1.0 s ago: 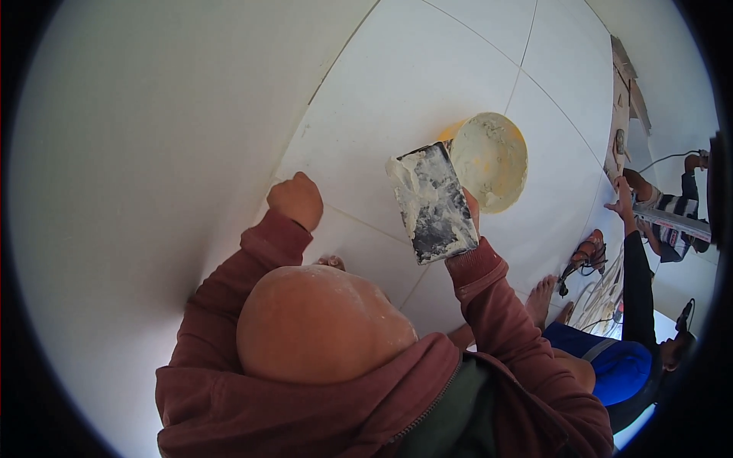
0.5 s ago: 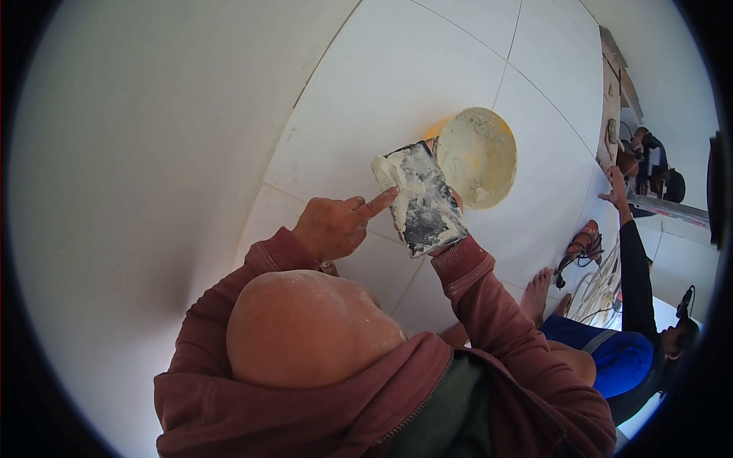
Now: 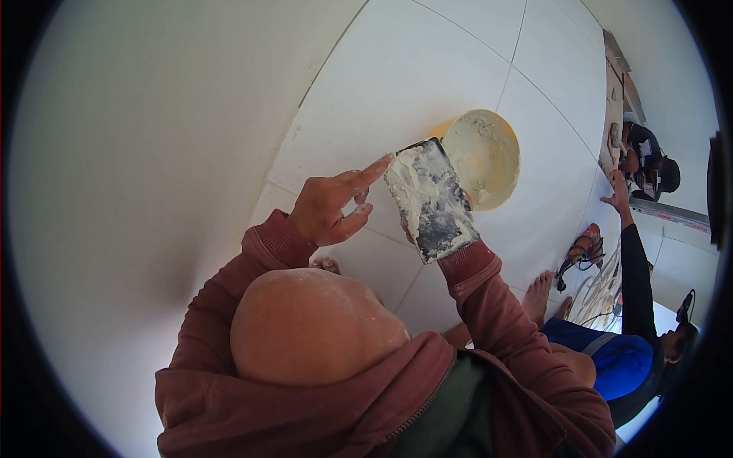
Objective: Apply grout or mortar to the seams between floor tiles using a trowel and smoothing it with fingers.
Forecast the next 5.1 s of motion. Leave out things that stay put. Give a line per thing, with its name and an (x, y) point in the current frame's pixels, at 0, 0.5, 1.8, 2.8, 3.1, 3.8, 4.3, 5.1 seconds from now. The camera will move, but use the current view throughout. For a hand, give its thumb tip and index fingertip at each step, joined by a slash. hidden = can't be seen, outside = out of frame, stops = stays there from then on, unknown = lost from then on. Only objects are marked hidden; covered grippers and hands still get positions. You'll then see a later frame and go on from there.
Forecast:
grout-covered rectangular trowel: (432, 200) (431, 192) (431, 195) (417, 205) (418, 207) (431, 197) (435, 196) (428, 199)
left hand: (361, 209)/(381, 157) (346, 212)/(354, 167) (271, 200)/(264, 160) (355, 209)/(364, 162) (354, 216)/(364, 166) (289, 179)/(285, 140) (291, 182)/(289, 145) (307, 131)/(306, 96)
right hand: (456, 177)/(418, 174) (461, 175)/(418, 172) (453, 175)/(426, 167) (421, 190)/(401, 181) (422, 192)/(403, 182) (451, 180)/(420, 174) (450, 178)/(423, 171) (451, 174)/(422, 166)

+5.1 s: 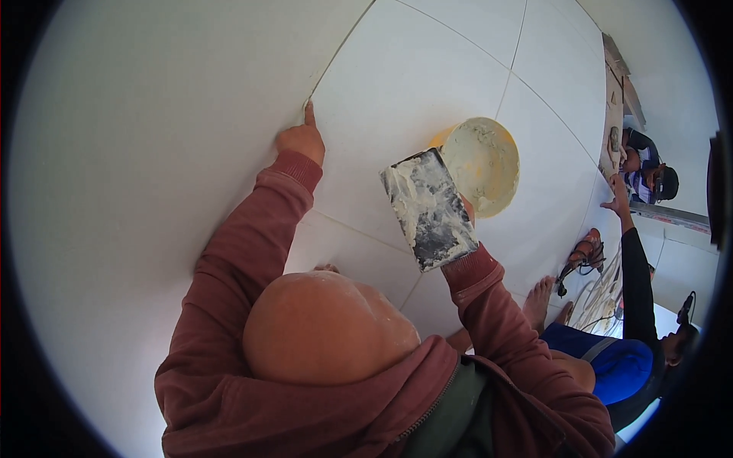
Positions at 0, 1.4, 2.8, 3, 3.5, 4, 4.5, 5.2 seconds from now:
grout-covered rectangular trowel: (429, 210) (541, 181) (491, 188) (489, 184) (491, 186) (497, 187) (498, 170) (497, 182)
left hand: (306, 139)/(305, 103) (429, 187)/(445, 169) (397, 202)/(400, 149) (417, 215)/(411, 171) (417, 215)/(417, 180) (340, 155)/(332, 119) (300, 157)/(294, 124) (283, 185)/(284, 147)
right hand: (452, 185)/(423, 177) (530, 168)/(504, 154) (507, 184)/(508, 195) (505, 183)/(509, 194) (509, 186)/(508, 194) (514, 187)/(498, 178) (511, 174)/(500, 165) (520, 191)/(504, 170)

